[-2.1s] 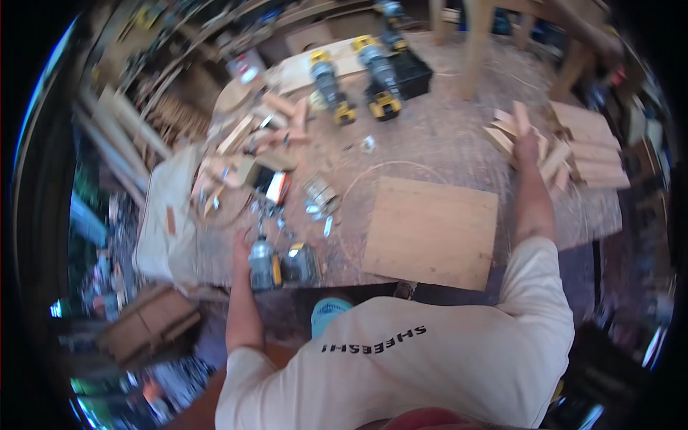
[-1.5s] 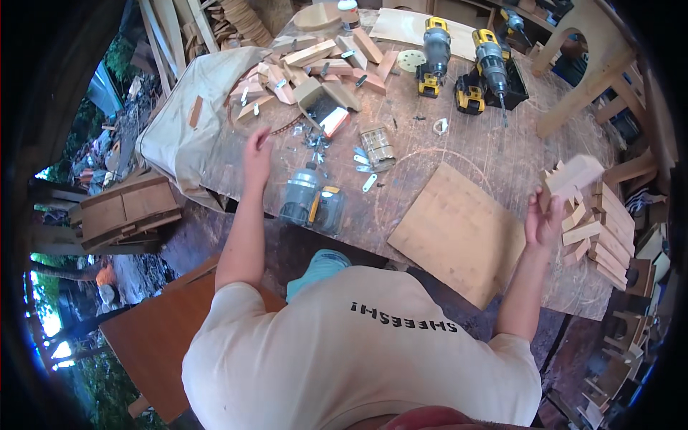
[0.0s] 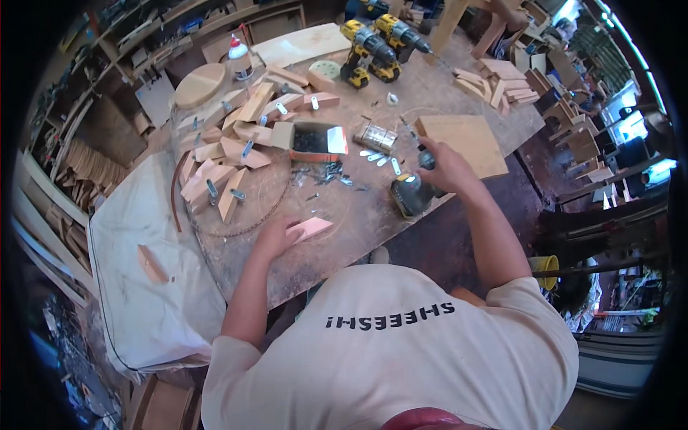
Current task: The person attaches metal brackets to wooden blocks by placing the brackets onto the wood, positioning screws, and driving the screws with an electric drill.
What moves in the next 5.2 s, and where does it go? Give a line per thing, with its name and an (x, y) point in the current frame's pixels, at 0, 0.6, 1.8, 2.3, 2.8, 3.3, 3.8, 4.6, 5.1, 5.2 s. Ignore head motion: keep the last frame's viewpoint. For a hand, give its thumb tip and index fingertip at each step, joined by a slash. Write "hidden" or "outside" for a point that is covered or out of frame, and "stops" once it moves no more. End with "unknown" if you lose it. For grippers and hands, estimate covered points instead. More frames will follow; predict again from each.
pinkish angle-cut wooden block: (310, 228) hidden (296, 236) stops
small flat metal bracket: hidden hidden (407, 179) (387, 199) (336, 210) (313, 218) (315, 221) (286, 213) (296, 217) (294, 213)
left hand: (298, 230)/(298, 219) (371, 156)/(372, 153) (398, 171)/(398, 168) (381, 191)/(378, 186) (331, 202)/(332, 196) (309, 212)/(311, 208) (308, 217)/(311, 211) (275, 203)/(277, 205) (287, 206)/(288, 208) (287, 204)/(289, 206)
right hand: (423, 170)/(423, 139) (422, 168)/(426, 140) (415, 164)/(413, 151) (389, 184)/(389, 177) (340, 197)/(336, 185) (315, 204)/(317, 198) (321, 219)/(322, 213) (326, 227)/(325, 223) (306, 222)/(298, 212) (306, 221)/(298, 212)

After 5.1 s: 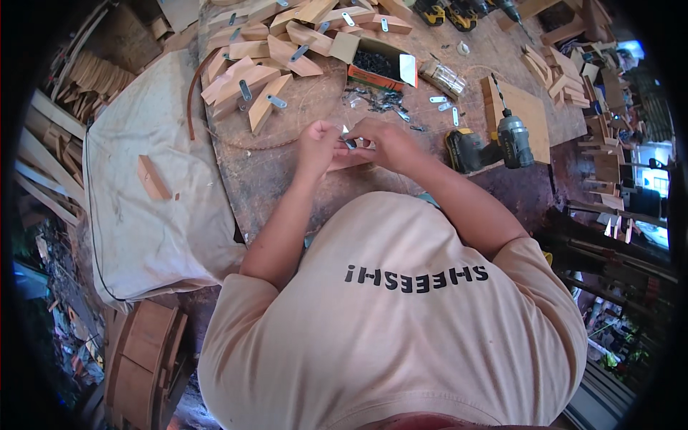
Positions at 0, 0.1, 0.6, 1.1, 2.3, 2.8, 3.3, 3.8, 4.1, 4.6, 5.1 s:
pinkish angle-cut wooden block: (348, 160) (348, 160) (348, 160) (348, 160) (336, 154) (337, 155) (346, 155) stops
small flat metal bracket: (347, 139) (345, 134) (342, 132) (319, 136) (341, 164) (340, 164) (335, 168) (324, 165) (342, 167) stops
left hand: (338, 123)/(338, 127) (339, 121)/(339, 125) (333, 119)/(333, 122) (313, 122)/(315, 123) (337, 167)/(337, 164) (340, 162)/(330, 163) (336, 163)/(323, 168) (331, 163)/(323, 164) (343, 162)/(332, 163) stops

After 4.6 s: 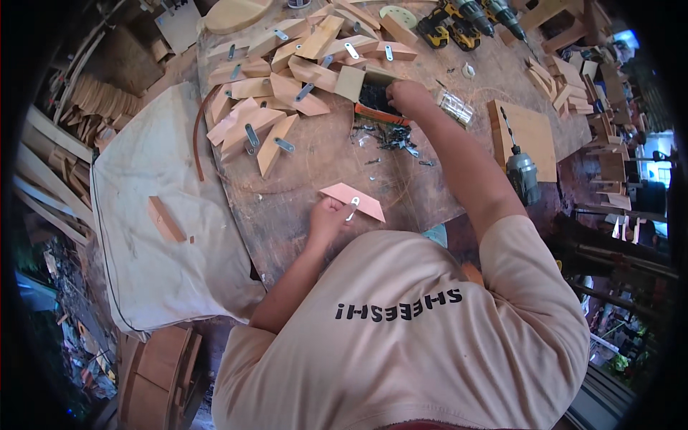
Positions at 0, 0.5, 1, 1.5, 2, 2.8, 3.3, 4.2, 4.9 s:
grey and black cordless impact driver: (521, 178) (521, 178) (521, 178) (521, 178) (521, 178) (444, 233) (445, 229) (412, 193) (404, 189)
small black screw: hidden hidden hidden hidden (347, 174) (341, 177) (349, 186) (357, 197) (357, 197)
left hand: (352, 201)/(345, 206) (354, 197)/(346, 204) (331, 194)/(328, 201) (359, 192)/(357, 175) (346, 174)/(349, 170) (326, 169)/(336, 172) (335, 176)/(342, 179) (347, 190)/(357, 185) (346, 193)/(359, 186)
right hand: (394, 101)/(393, 96) (389, 101)/(390, 96) (387, 101)/(391, 97) (371, 191)/(371, 190) (488, 205)/(491, 210) (435, 242)/(429, 213) (440, 243)/(435, 226) (418, 212)/(413, 188) (413, 207)/(411, 186)

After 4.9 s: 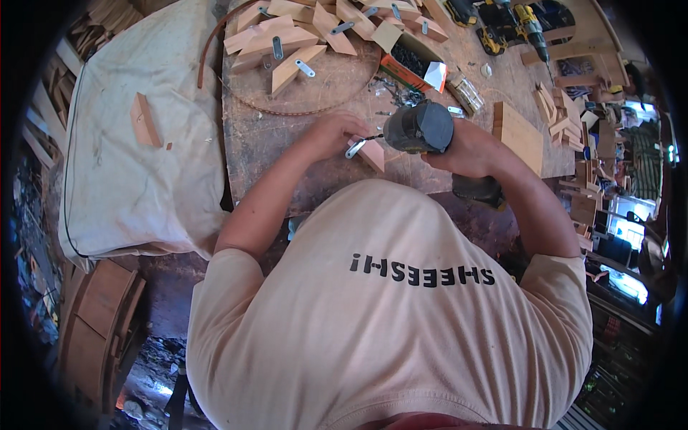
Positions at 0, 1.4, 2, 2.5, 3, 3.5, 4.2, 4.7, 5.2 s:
pinkish angle-cut wooden block: (370, 152) (359, 143) (359, 143) (359, 143) (359, 143) (359, 143) (359, 143) (355, 142) (349, 140)
grey and black cordless impact driver: (427, 134) (419, 140) (421, 141) (415, 137) (408, 136) (403, 137) (404, 134) (440, 132) (484, 151)
left hand: (349, 137)/(366, 132) (338, 118)/(344, 113) (351, 158)/(353, 170) (353, 159)/(352, 168) (353, 158)/(351, 167) (351, 157)/(352, 167) (347, 152)/(349, 164) (347, 143)/(350, 155) (347, 136)/(344, 151)
right hand: (429, 154)/(428, 139) (434, 164)/(431, 146) (446, 163)/(438, 148) (435, 159)/(426, 141) (426, 158)/(424, 140) (424, 152)/(417, 138) (419, 150)/(420, 136) (438, 148)/(432, 126) (455, 149)/(463, 132)

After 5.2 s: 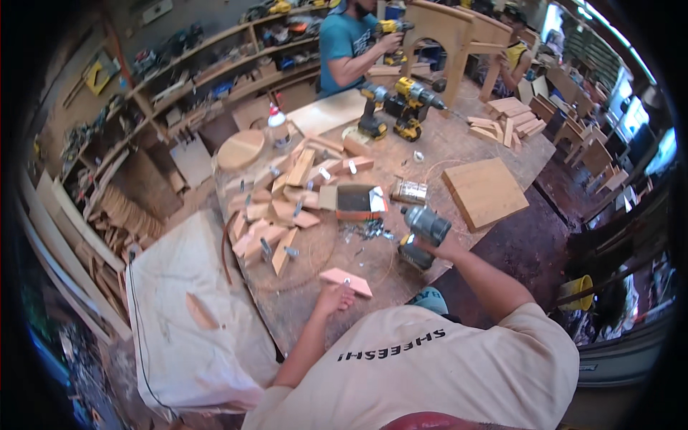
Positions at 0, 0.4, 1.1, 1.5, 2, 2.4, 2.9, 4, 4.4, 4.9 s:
pinkish angle-cut wooden block: (346, 282) (283, 228) (249, 208) stops
small flat metal bracket: (346, 284) (283, 232) (247, 211) (251, 221) stops
pale tan angle-cut wooden block: (483, 132) (483, 132) (483, 132) (483, 132) (483, 132) (483, 132) (483, 132) (500, 117) (435, 213) (349, 277)
left hand: (345, 279)/(350, 290) (284, 236)/(291, 242) (249, 211)/(244, 216) (276, 237)/(260, 228) (356, 257)/(352, 245) (389, 226)/(378, 214) (425, 211)/(416, 204) (425, 206)/(417, 204) (441, 227)/(404, 201) (344, 279)/(328, 272)
right hand: (416, 242)/(415, 225) (415, 245)/(418, 232) (416, 250)/(418, 238) (414, 247)/(416, 237) (409, 248)/(410, 238) (420, 254)/(412, 231) (480, 144)/(483, 138) (498, 126)/(496, 125) (449, 218)/(441, 197) (419, 237)/(409, 201)

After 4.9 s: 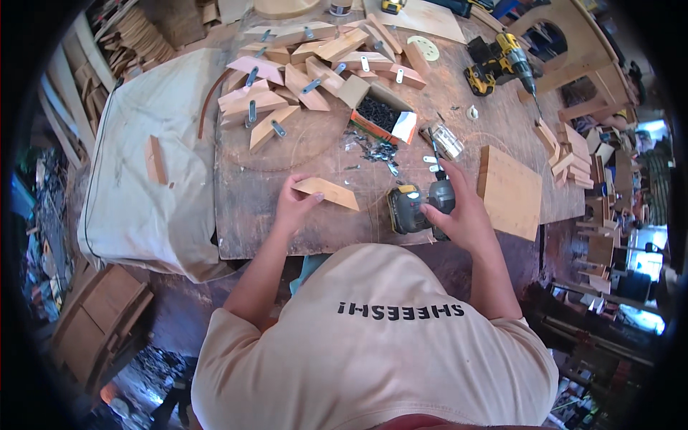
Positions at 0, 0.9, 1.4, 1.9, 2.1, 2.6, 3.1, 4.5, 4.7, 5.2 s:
grey and black cordless impact driver: (428, 203) (449, 193) stops
pale tan angle-cut wooden block: (327, 192) (343, 195) stops
left hand: (320, 190)/(309, 173) (369, 112)/(366, 109) (360, 104)/(356, 109) (362, 110)/(360, 109) (359, 109)/(357, 106) (375, 108)/(377, 101) (378, 112)/(385, 108) (380, 118)/(380, 109) stops
right hand: (428, 203)/(444, 159) (460, 193)/(469, 159) (456, 193)/(465, 160) (456, 193)/(466, 158) stops

